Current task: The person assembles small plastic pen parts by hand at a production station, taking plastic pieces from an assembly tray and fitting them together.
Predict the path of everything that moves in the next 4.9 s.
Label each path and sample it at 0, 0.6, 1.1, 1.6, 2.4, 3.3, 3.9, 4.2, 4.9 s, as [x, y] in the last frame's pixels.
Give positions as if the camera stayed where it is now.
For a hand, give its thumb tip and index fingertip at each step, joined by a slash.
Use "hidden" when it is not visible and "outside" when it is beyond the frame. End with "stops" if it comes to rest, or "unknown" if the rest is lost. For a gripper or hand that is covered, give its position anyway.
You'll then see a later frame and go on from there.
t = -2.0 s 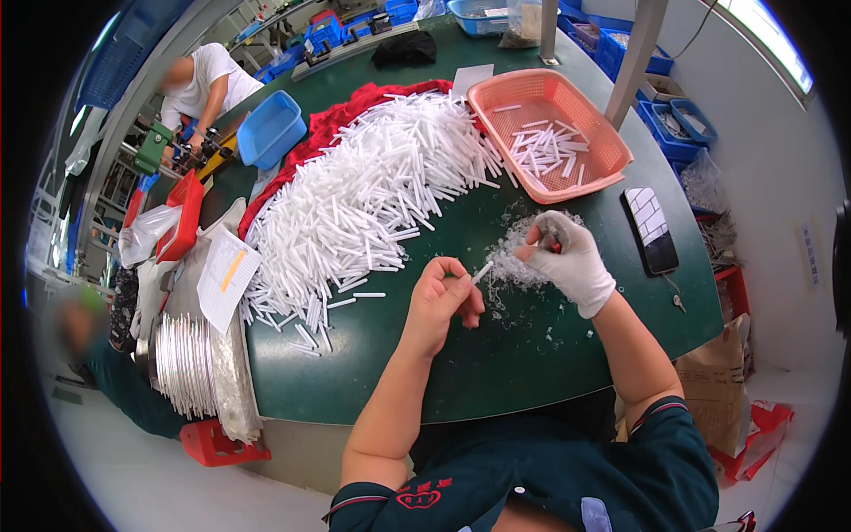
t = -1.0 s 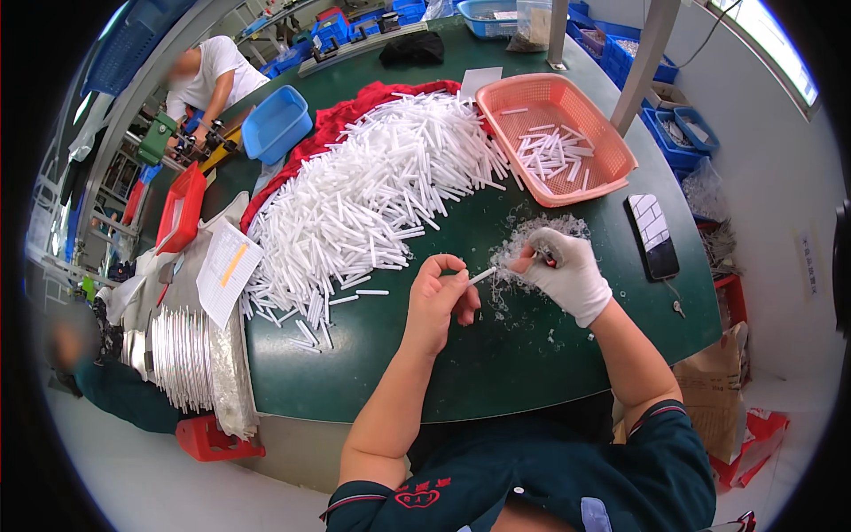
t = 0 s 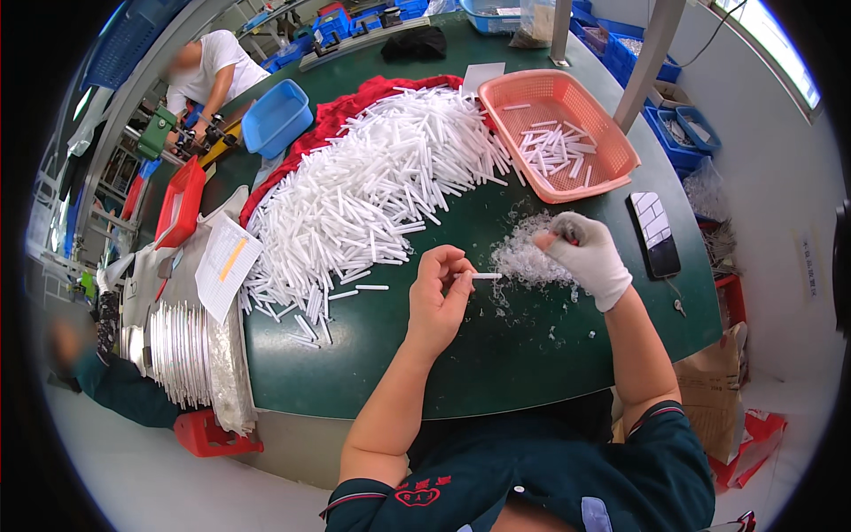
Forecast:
red-handled trimming knife: [569, 237] [522, 275] [563, 279] [538, 276] [522, 280] [538, 306] [554, 280] [556, 273] [502, 289]
white plastic pen tube: [484, 275] [486, 289] [489, 286] [485, 267] [477, 284] [468, 273] [502, 219] hidden hidden
white plastic pen tube: hidden hidden hidden hidden hidden hidden hidden [372, 294] [454, 275]
left hand: [467, 275]/[459, 254] [480, 285]/[475, 266] [474, 283]/[465, 258] [471, 281]/[451, 244] [457, 267]/[447, 243] [442, 256]/[447, 263] [399, 263]/[400, 267] [370, 294]/[369, 282] [454, 280]/[452, 260]
right hand: [535, 242]/[548, 244] [492, 294]/[501, 293] [533, 240]/[533, 239] [501, 277]/[504, 283] [490, 293]/[492, 300] [497, 277]/[494, 283] [527, 236]/[522, 242] [536, 221]/[526, 227] [493, 303]/[496, 292]

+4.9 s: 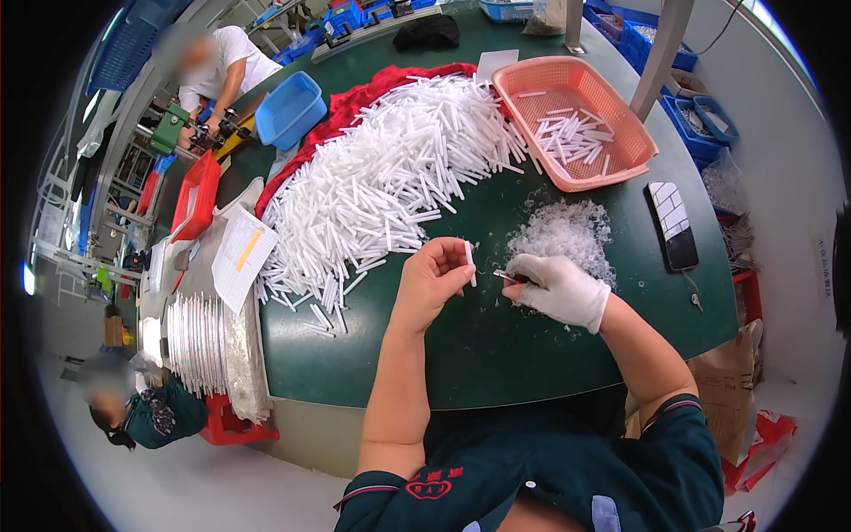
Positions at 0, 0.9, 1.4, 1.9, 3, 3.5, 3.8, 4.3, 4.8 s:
red-handled trimming knife: [519, 278] [527, 265] [575, 263] [563, 265] [573, 272] [573, 265] [553, 235] [573, 252] [555, 243]
white plastic pen tube: [471, 263] [486, 265] [531, 190] hidden hidden hidden hidden hidden hidden
bunch of white pen tubes: hidden hidden [408, 232] [415, 233] [459, 263] [463, 263] [440, 251] stops
white plastic pen tube: hidden hidden hidden hidden hidden hidden [502, 257] [525, 235] [509, 249]
left hand: [470, 269]/[469, 249] [461, 252]/[466, 252] [399, 232]/[389, 225] [433, 241]/[414, 219] [467, 265]/[460, 248] [467, 240]/[460, 238] [497, 252]/[497, 247] [502, 257]/[499, 237] [511, 260]/[516, 263]
right hand: [510, 292]/[513, 281] [504, 278]/[509, 274] [555, 207]/[549, 211] [538, 223]/[530, 225] [543, 223]/[535, 223] [536, 228]/[532, 224] [528, 243]/[533, 234] [547, 219]/[549, 223] [525, 244]/[525, 241]

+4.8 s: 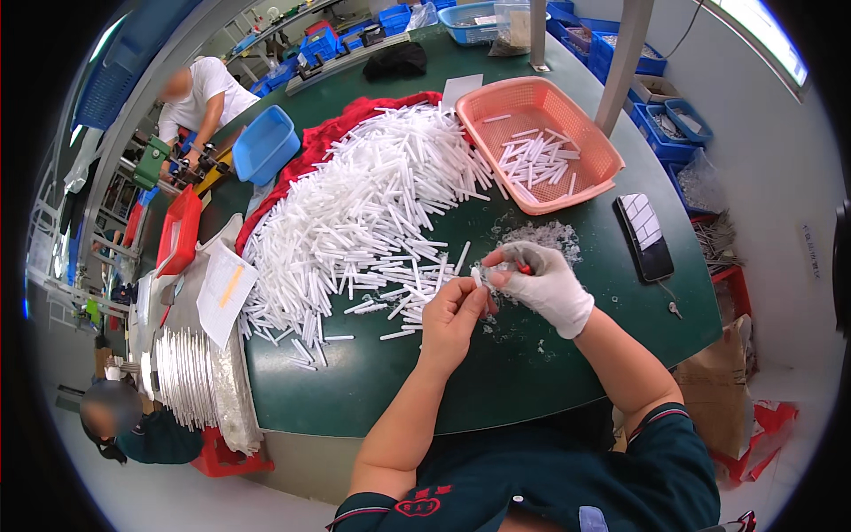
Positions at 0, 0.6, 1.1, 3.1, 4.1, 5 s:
red-handled trimming knife: [523, 269] [570, 259] [521, 274] [539, 262] [572, 225] [505, 279]
left hand: [480, 288]/[486, 291] [484, 292]/[488, 294] [491, 293]/[489, 294] [468, 283]/[473, 280] [451, 292]/[447, 285] [472, 292]/[467, 285]
right hand: [492, 272]/[493, 268] [554, 216]/[557, 219] [491, 282]/[497, 278] [510, 273]/[510, 269] [543, 215]/[544, 206] [483, 293]/[505, 283]

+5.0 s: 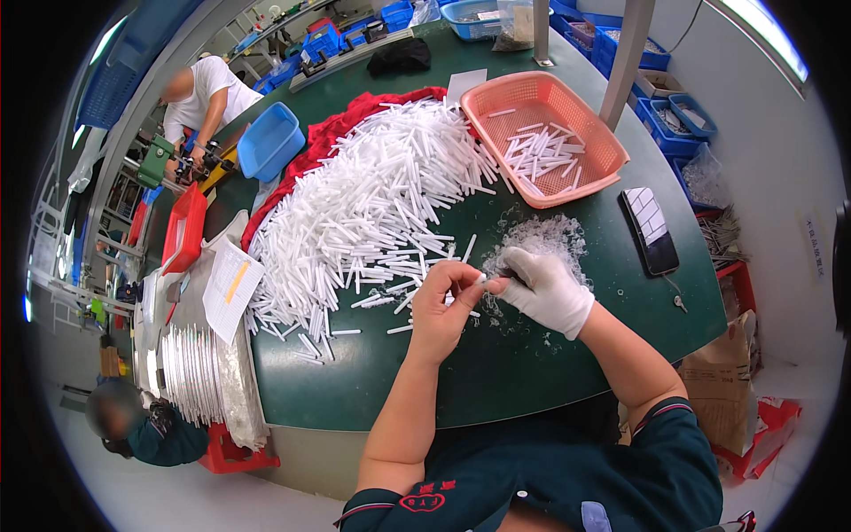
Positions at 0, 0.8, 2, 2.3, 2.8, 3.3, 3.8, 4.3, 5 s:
red-handled trimming knife: [511, 273] [506, 278] [521, 271] [554, 277] [546, 288] [554, 268] [542, 276] [505, 268] [507, 281]
white plastic pen tube: [480, 279] [482, 283] [490, 283] [498, 260] [484, 264] hidden hidden hidden hidden
left hand: [478, 286]/[473, 278] [485, 290]/[477, 281] [492, 293]/[489, 282] [480, 285]/[475, 276] [469, 278]/[469, 273] [458, 307]/[454, 298] [452, 297]/[452, 291] [461, 280]/[454, 267] [446, 269]/[442, 262]
right hand: [489, 286]/[511, 276] [487, 290]/[510, 280] [500, 280]/[505, 273] [520, 241]/[525, 245] [505, 256]/[513, 264] [536, 213]/[530, 224] [512, 244]/[511, 248] [498, 280]/[510, 270] [482, 297]/[486, 290]

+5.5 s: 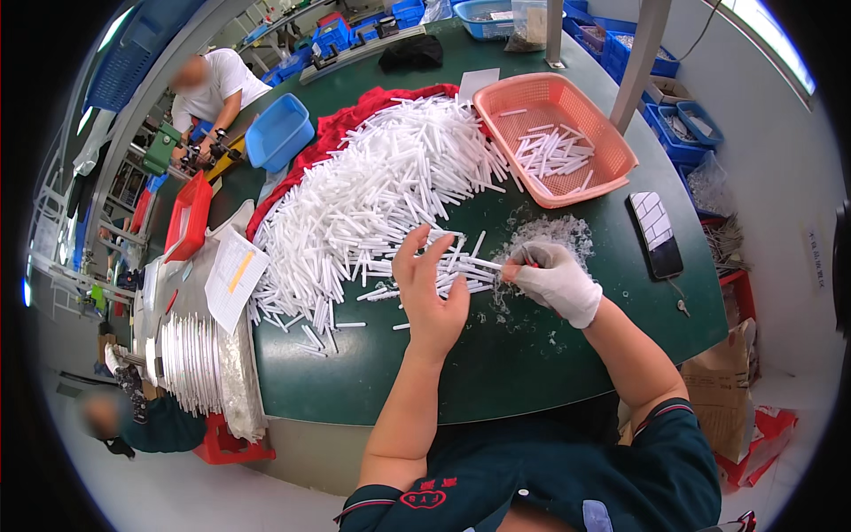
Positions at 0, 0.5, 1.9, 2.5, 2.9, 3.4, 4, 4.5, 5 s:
red-handled trimming knife: [532, 263] [518, 260] [517, 270] [529, 270] [574, 269] [556, 264] [532, 251] [514, 266] [512, 267]
white plastic pen tube: [487, 265] [489, 269] [491, 275] [494, 276] [524, 216] hidden hidden hidden hidden
left hand: [456, 268]/[450, 242] [486, 280]/[482, 271] [492, 284]/[491, 274] [483, 278]/[482, 269] [461, 279]/[456, 268] [465, 293]/[471, 277] [463, 290]/[467, 272] [486, 284]/[483, 267] [491, 284]/[489, 270]
right hand: [505, 270]/[510, 279] [509, 270]/[520, 265] [503, 279]/[520, 270] [504, 283]/[519, 278] [547, 216]/[549, 226] [523, 236]/[527, 240] [511, 247]/[510, 257] [500, 280]/[514, 268] [500, 281]/[518, 266]

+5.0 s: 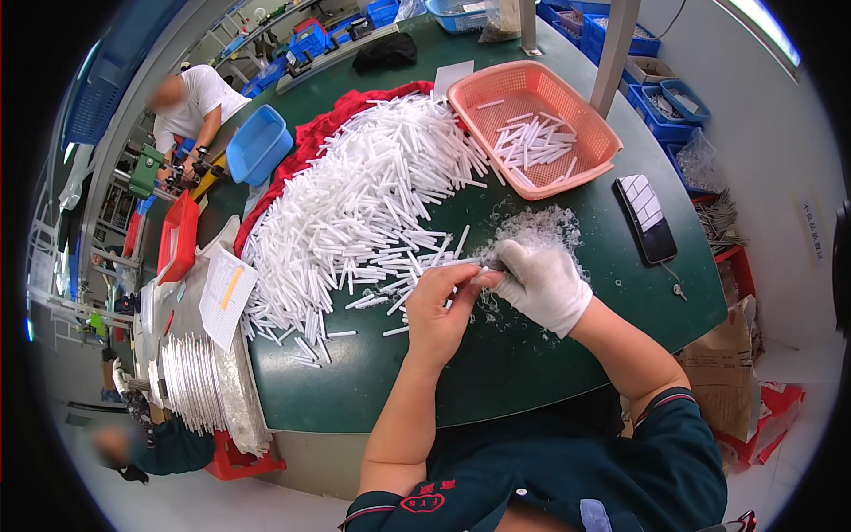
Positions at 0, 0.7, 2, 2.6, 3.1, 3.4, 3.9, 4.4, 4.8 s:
red-handled trimming knife: [497, 265] [498, 263] [551, 270] [524, 283] [545, 272] [540, 279] [560, 242] [506, 249] [507, 250]
white plastic pen tube: [477, 271] [478, 271] [488, 254] [487, 258] [475, 252] [485, 264] hidden hidden hidden
left hand: [478, 284]/[474, 270] [476, 282]/[474, 269] [455, 276]/[452, 267] [470, 276]/[469, 275] [460, 273]/[458, 270] [470, 276]/[468, 275] [456, 294]/[453, 283] [463, 286]/[456, 263] [446, 274]/[435, 258]
right hand: [485, 280]/[503, 263] [485, 277]/[504, 262] [512, 244]/[514, 247] [485, 262]/[488, 264] [522, 226]/[524, 230] [501, 245]/[503, 256] [540, 195]/[529, 207] [501, 258]/[513, 253] [494, 263]/[507, 262]

